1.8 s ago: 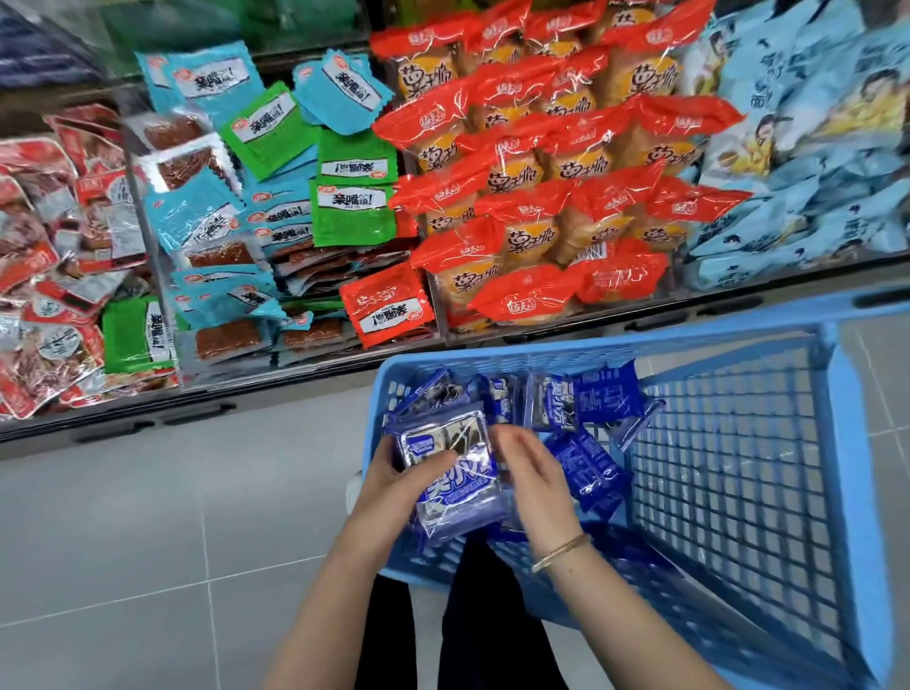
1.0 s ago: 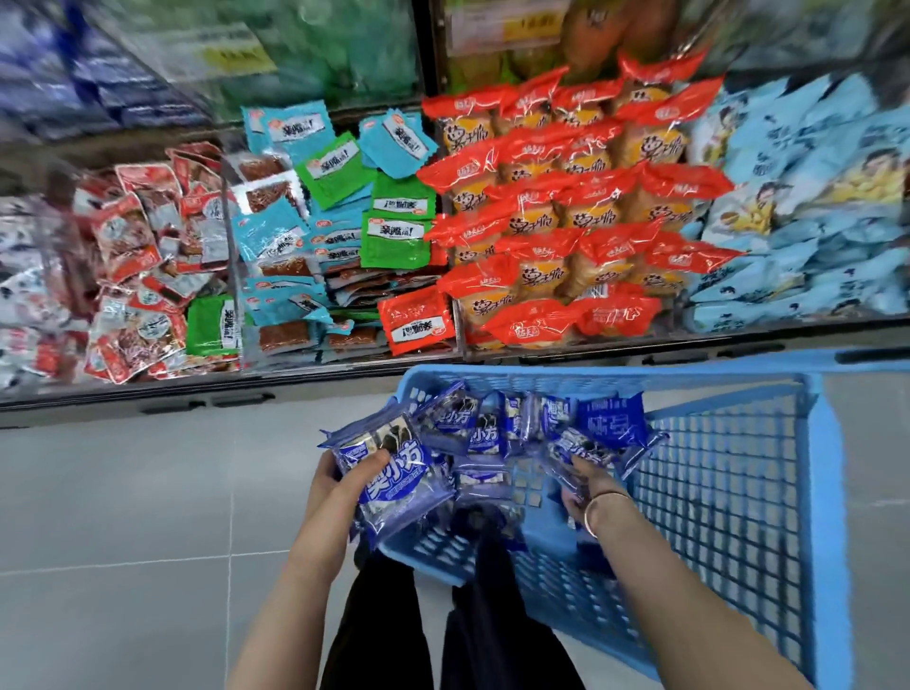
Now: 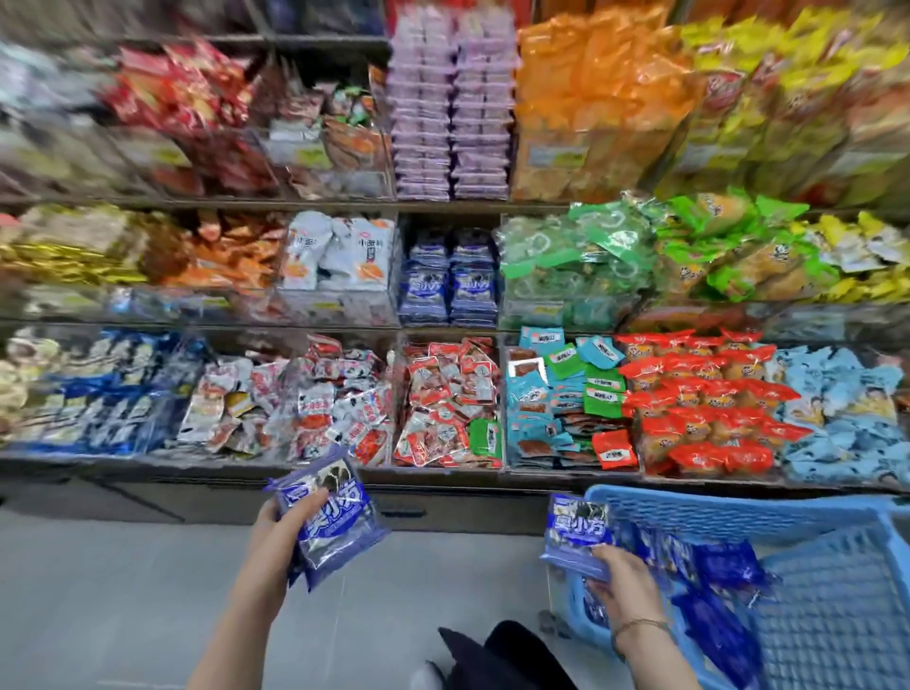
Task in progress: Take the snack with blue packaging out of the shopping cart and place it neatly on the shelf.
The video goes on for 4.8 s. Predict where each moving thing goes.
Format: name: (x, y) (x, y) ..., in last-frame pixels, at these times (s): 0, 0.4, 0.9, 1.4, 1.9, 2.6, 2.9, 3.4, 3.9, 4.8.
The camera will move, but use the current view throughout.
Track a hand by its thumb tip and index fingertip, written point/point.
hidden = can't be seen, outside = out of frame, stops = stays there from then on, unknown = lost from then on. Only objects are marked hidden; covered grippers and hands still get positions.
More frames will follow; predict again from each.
stack of blue snack packets: (330, 515) (331, 459) (335, 367) (341, 291) (337, 293) (363, 276) (367, 282) (361, 291) (363, 285) (366, 298)
blue snack packet: (577, 534) (514, 434) (461, 321) (435, 256) (428, 250) stops
blue snack packet: hidden hidden hidden hidden hidden hidden (413, 251) (473, 250) stops
left hand: (326, 499)/(321, 488) (325, 438)/(325, 434) (327, 339)/(323, 354) (333, 258)/(330, 272) (328, 260)/(327, 279) (355, 240)/(353, 264) (349, 232)/(340, 273) (352, 247)/(342, 278) (362, 246)/(353, 274) (332, 255)/(342, 280)
right hand: (594, 555)/(596, 556) (532, 447)/(536, 447) (482, 336)/(481, 330) (457, 276)/(460, 269) (441, 251)/(440, 249) (367, 267)/(378, 271) (412, 251)/(413, 264) (470, 244)/(472, 252) (368, 257)/(381, 262) (429, 274)/(431, 275)

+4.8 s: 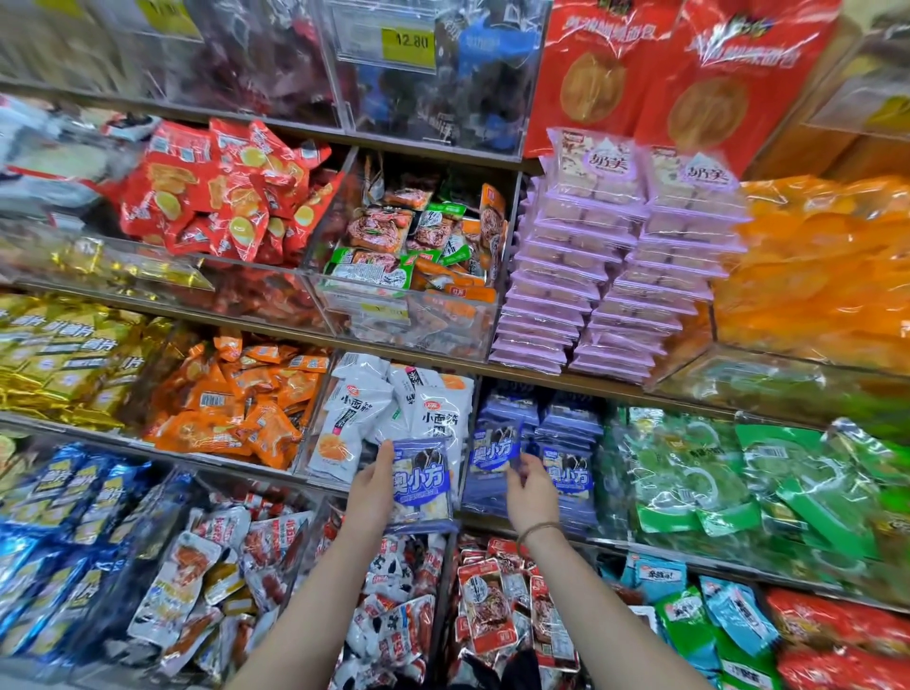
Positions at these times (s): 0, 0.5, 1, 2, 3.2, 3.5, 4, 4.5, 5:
stack of blue snack packets: (419, 485) (426, 481) (560, 474) (572, 467) (572, 467) (572, 467) (572, 467) (572, 467) hidden
left hand: (385, 437)/(391, 456) (387, 435)/(391, 458) (478, 471)/(448, 419) (470, 476)/(447, 439) (447, 585)/(443, 570) outside outside outside outside
right hand: (512, 465)/(512, 458) (492, 473)/(497, 458) (554, 499)/(568, 494) (510, 494)/(495, 436) (562, 600)/(569, 560) outside outside outside outside

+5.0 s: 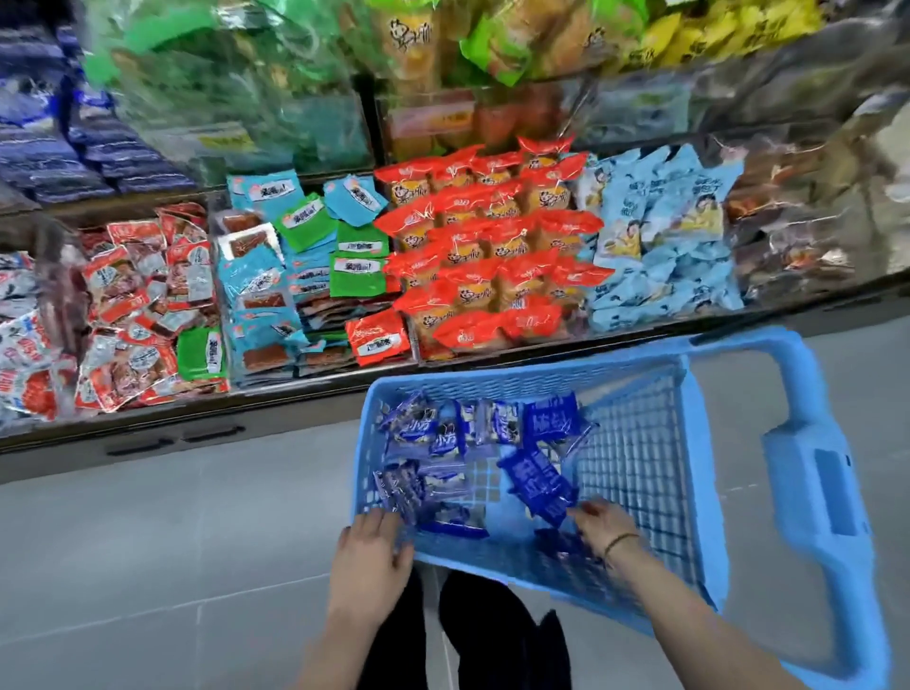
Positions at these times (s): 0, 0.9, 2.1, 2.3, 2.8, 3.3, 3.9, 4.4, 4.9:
stack of blue snack packets: (537, 482) (523, 483) (459, 463) (458, 454) (432, 478) (425, 480) (416, 483) stops
blue snack packet: (563, 543) (563, 543) hidden hidden (544, 534) (550, 534) (568, 545) (528, 506) (531, 509)
left hand: (408, 552)/(403, 552) (424, 530)/(407, 534) (418, 434)/(461, 441) (467, 467)/(457, 443) (431, 485)/(425, 466) (426, 484)/(422, 468) (416, 488)/(412, 471) stops
right hand: (568, 508)/(577, 526) (524, 510)/(548, 483) (467, 465)/(475, 441) (489, 455)/(477, 436) (559, 546)/(555, 526) (544, 543)/(554, 522) (592, 549)/(581, 540) (542, 502)/(532, 490) (541, 511)/(545, 504)

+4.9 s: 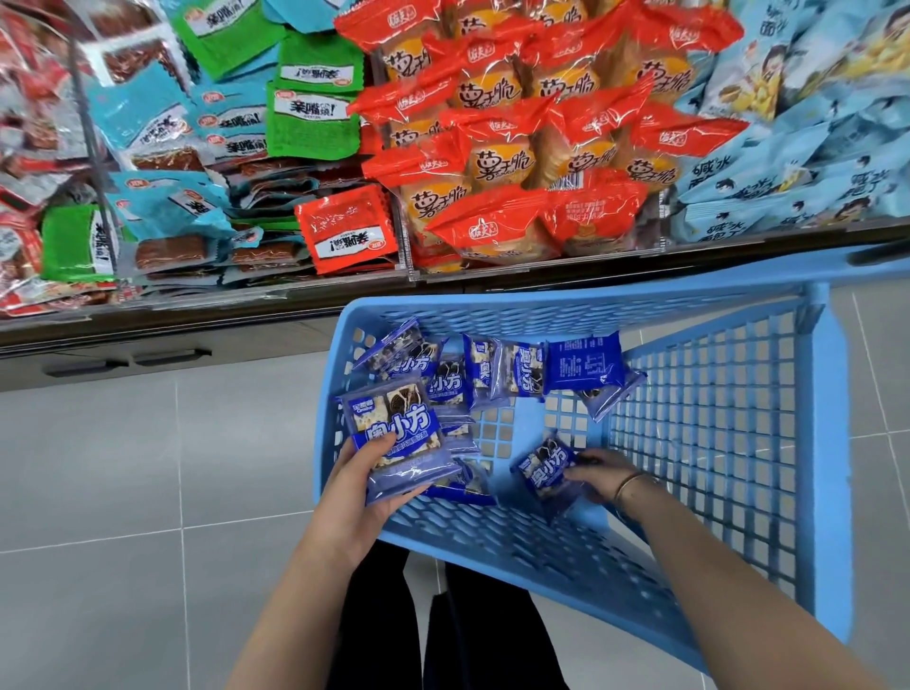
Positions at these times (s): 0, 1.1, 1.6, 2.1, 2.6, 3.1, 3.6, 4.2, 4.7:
stack of blue snack packets: (400, 435) (295, 445) (297, 456) outside outside outside outside outside outside
blue snack packet: (549, 471) (461, 482) (543, 487) (536, 460) outside outside outside outside outside
left hand: (400, 443)/(398, 424) (282, 460)/(300, 434) (291, 466)/(287, 438) outside outside outside outside outside outside
right hand: (562, 476)/(567, 466) (457, 460)/(477, 470) (554, 485)/(553, 494) (586, 442)/(590, 473) (92, 485)/(47, 515) outside outside outside outside

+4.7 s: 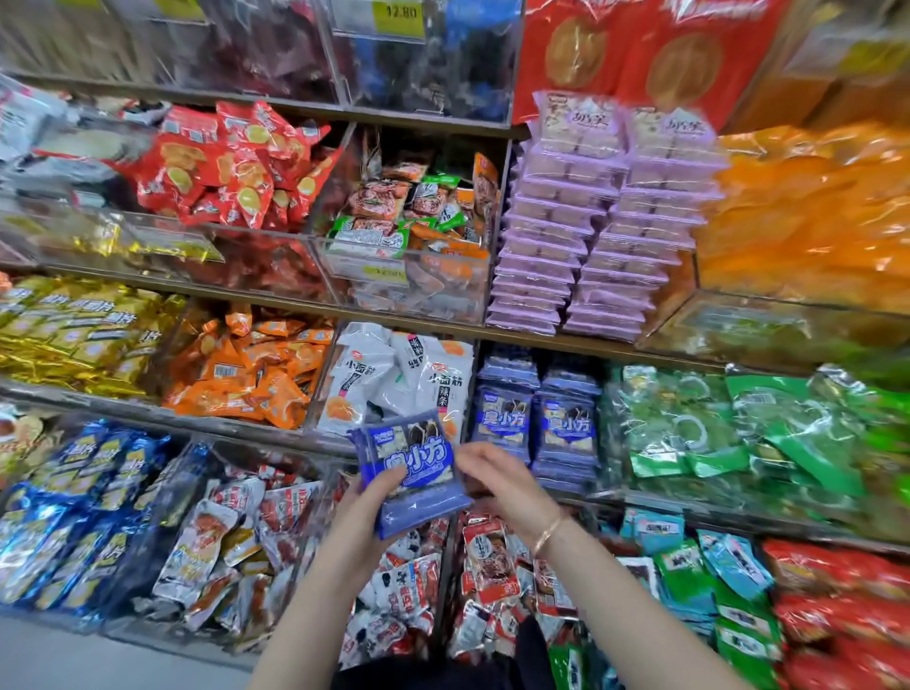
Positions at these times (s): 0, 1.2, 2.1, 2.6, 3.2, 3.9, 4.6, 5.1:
stack of blue snack packets: (412, 471) (400, 454) (416, 443) (412, 440) (400, 438) (458, 418) (559, 391) (571, 378)
blue snack packet: hidden hidden hidden (470, 439) (508, 363) stops
left hand: (406, 471)/(405, 455) (398, 452)/(394, 440) (416, 444)/(398, 437) (422, 431)/(408, 421) (395, 442)/(399, 430) (450, 419)/(461, 411) (464, 477)/(457, 425) (464, 484)/(455, 428)
right hand: (445, 458)/(446, 455) (551, 391)/(554, 382) (491, 418)/(486, 420) (489, 445)/(485, 452) (520, 363)/(526, 365) (468, 442)/(464, 444) (565, 412)/(560, 409) (589, 370)/(582, 367)

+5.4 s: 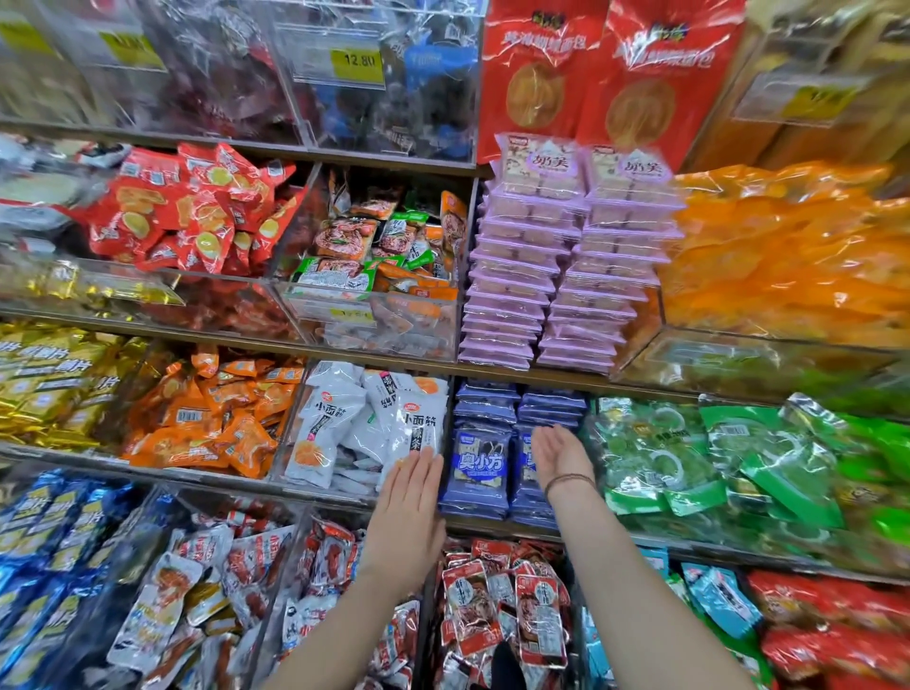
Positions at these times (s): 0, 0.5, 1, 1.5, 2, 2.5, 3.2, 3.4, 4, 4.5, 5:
left hand: (440, 523)/(433, 461) (511, 666)/(494, 650) outside outside outside outside outside outside outside outside outside
right hand: (547, 427)/(543, 427) (646, 689)/(632, 678) outside outside outside outside outside outside outside outside outside

